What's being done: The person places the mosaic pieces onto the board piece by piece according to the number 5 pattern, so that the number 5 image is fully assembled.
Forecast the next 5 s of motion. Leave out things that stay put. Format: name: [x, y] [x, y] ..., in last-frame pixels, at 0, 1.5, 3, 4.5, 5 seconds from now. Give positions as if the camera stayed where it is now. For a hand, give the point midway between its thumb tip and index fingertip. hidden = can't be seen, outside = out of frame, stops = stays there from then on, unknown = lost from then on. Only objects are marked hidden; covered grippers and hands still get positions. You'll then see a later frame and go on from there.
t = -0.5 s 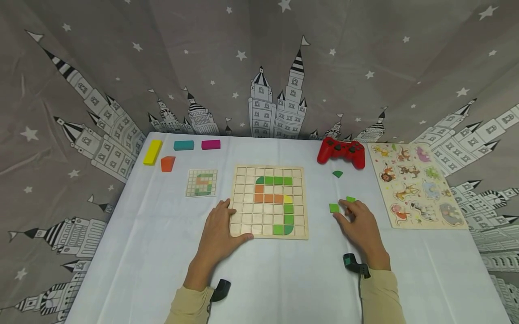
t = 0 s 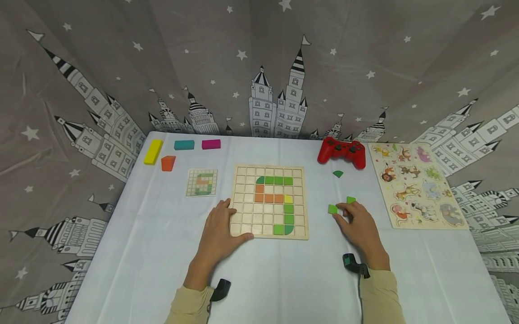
light green square mosaic tile: [332, 209] [268, 229] stops
dark green quarter-circle mosaic tile: [338, 174] [338, 174] [338, 174] [329, 176] [324, 179]
right hand: [325, 211] [261, 229] [288, 208] [321, 175] [317, 180]

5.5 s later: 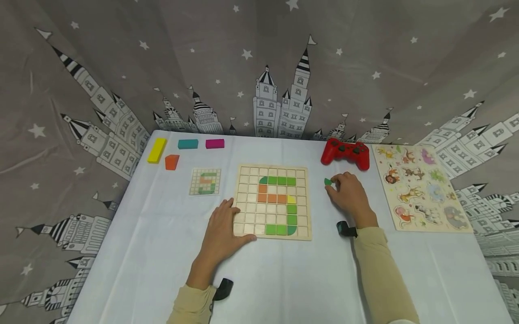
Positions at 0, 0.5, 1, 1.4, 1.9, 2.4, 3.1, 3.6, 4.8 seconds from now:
dark green quarter-circle mosaic tile: [328, 182] [280, 212] [261, 226] stops
light green square mosaic tile: [354, 202] [354, 202] [354, 202] [354, 202] [354, 202] [354, 202] [354, 203] [354, 203] [263, 216]
right hand: [319, 185] [274, 213] [254, 228] [253, 229] [253, 229] [252, 229] [337, 199] [347, 204] [256, 217]

